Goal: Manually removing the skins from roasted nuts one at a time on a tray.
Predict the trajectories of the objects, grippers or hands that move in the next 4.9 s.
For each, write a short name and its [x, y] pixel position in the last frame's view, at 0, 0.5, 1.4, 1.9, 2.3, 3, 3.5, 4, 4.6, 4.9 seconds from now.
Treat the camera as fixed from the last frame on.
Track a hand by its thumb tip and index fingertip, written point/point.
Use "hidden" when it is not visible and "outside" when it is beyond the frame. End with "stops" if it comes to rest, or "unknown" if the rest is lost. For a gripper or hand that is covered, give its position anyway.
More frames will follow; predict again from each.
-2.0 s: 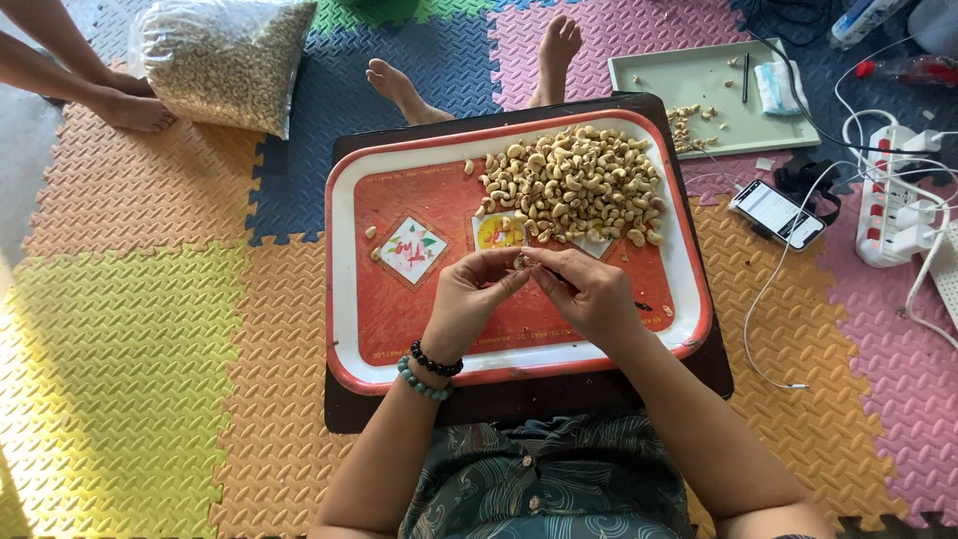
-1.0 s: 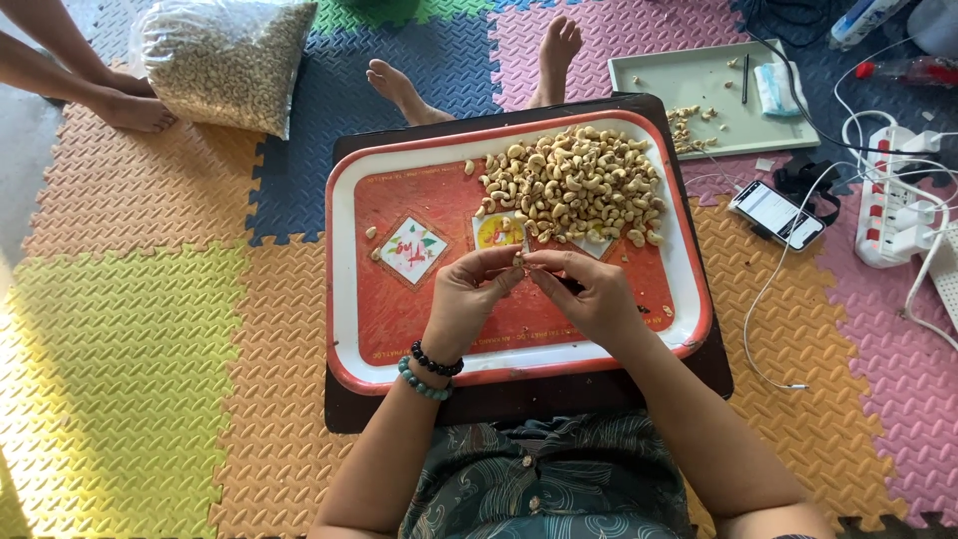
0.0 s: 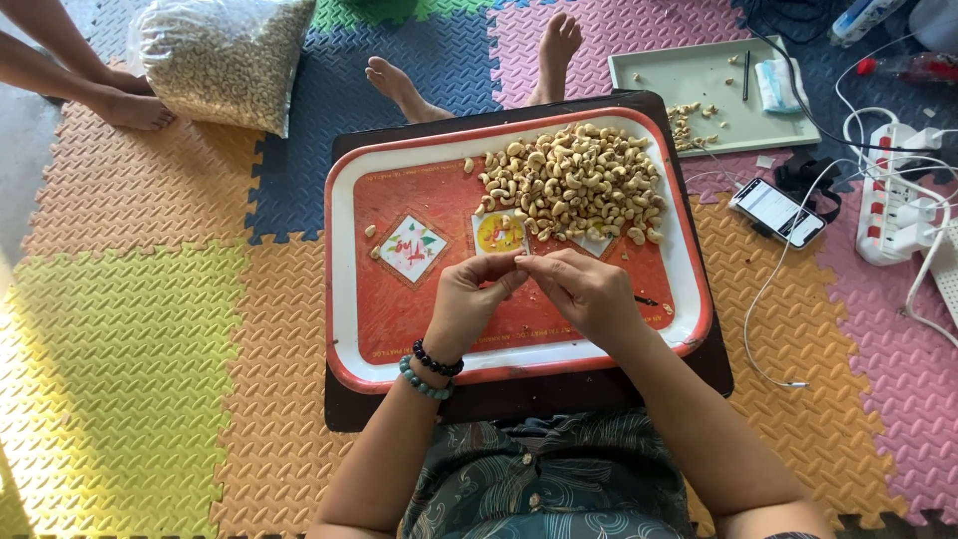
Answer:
left hand: [525, 276]/[520, 255] [524, 275]/[520, 256] [515, 262]/[519, 249] [520, 264]/[522, 252] [520, 267]/[523, 253] [512, 260]/[520, 249] [517, 263]/[525, 253] stops

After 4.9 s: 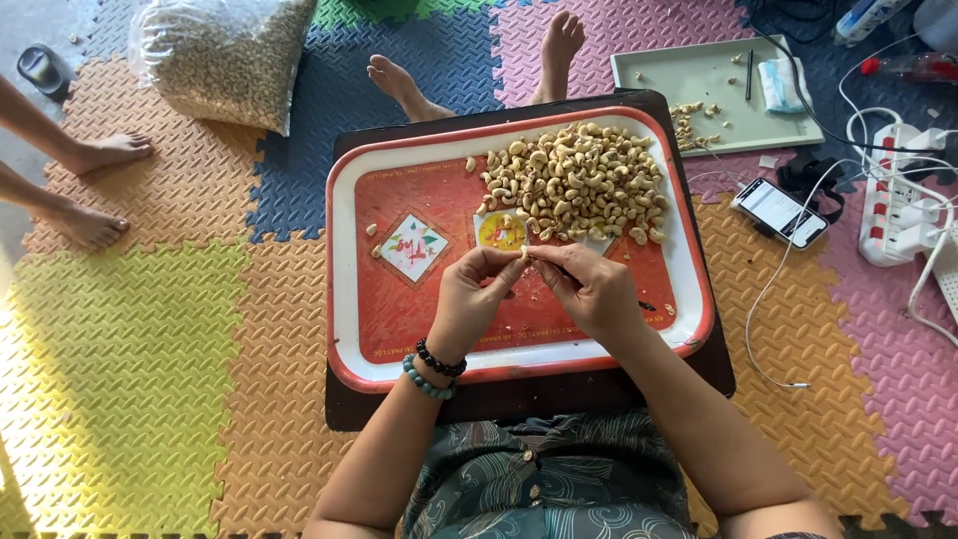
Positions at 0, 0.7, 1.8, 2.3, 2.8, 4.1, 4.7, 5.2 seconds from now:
small black-handled peeling knife: [647, 305] [643, 313] [647, 308] [645, 310] [644, 307] [653, 310] [643, 311] [573, 261]
cashew nut: [525, 253] [522, 260] [525, 260] [527, 260] [523, 258] hidden [394, 242] [394, 242]
left hand: [521, 263]/[519, 256] [513, 263]/[521, 248] [524, 268]/[526, 257] [525, 269]/[527, 255] [519, 265]/[525, 254] [494, 226]/[502, 211] [519, 242]/[525, 229] [527, 257]/[529, 238]
right hand: [537, 262]/[530, 250] [538, 262]/[529, 251] [538, 266]/[528, 254] [537, 262]/[527, 251] [536, 264]/[527, 250] [549, 250]/[543, 240] [544, 255]/[539, 236] [544, 249]/[544, 232]

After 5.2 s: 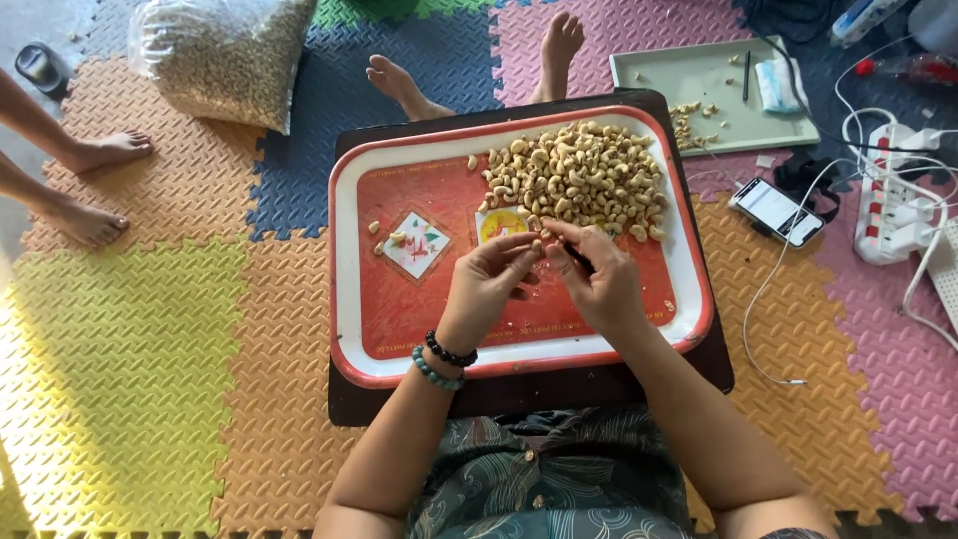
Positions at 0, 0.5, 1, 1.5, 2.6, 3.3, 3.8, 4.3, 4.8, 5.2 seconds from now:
small black-handled peeling knife: [578, 258] [647, 309] [647, 303] [651, 305] [649, 305] [648, 309] [656, 299] [648, 304] [652, 299] [649, 306]
right hand: [550, 245]/[549, 229] [536, 255]/[534, 233] [539, 255]/[534, 238] [545, 255]/[541, 240] [538, 262]/[532, 242] [538, 259]/[536, 237] [547, 259]/[534, 245] [540, 260]/[533, 238] [540, 256]/[532, 245] [541, 262]/[534, 248]

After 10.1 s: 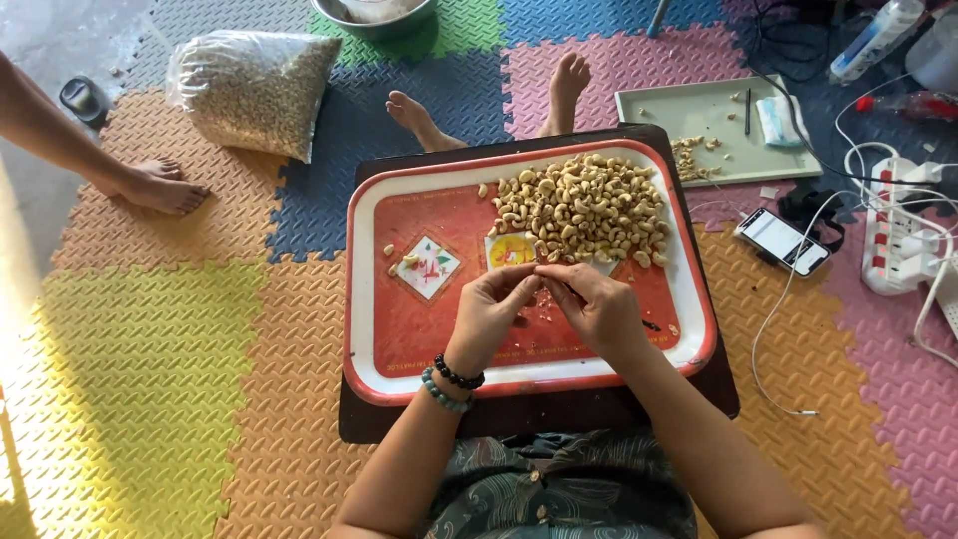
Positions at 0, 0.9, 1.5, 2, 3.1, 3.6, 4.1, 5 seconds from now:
cashew nut: [536, 271] [533, 272] [536, 269] [536, 269] [534, 271] [535, 274] [495, 257] [424, 228]
left hand: [536, 279]/[536, 268] [534, 279]/[531, 263] [532, 275]/[532, 261] [527, 275]/[533, 261] [531, 280]/[530, 267] [532, 283]/[530, 270] [445, 251]/[445, 231] [531, 263]/[538, 252]
right hand: [541, 278]/[535, 269] [543, 280]/[537, 266] [544, 279]/[536, 265] [547, 277]/[540, 264] [544, 277]/[535, 262] [545, 277]/[537, 266] [559, 267]/[553, 258] [554, 273]/[550, 256]

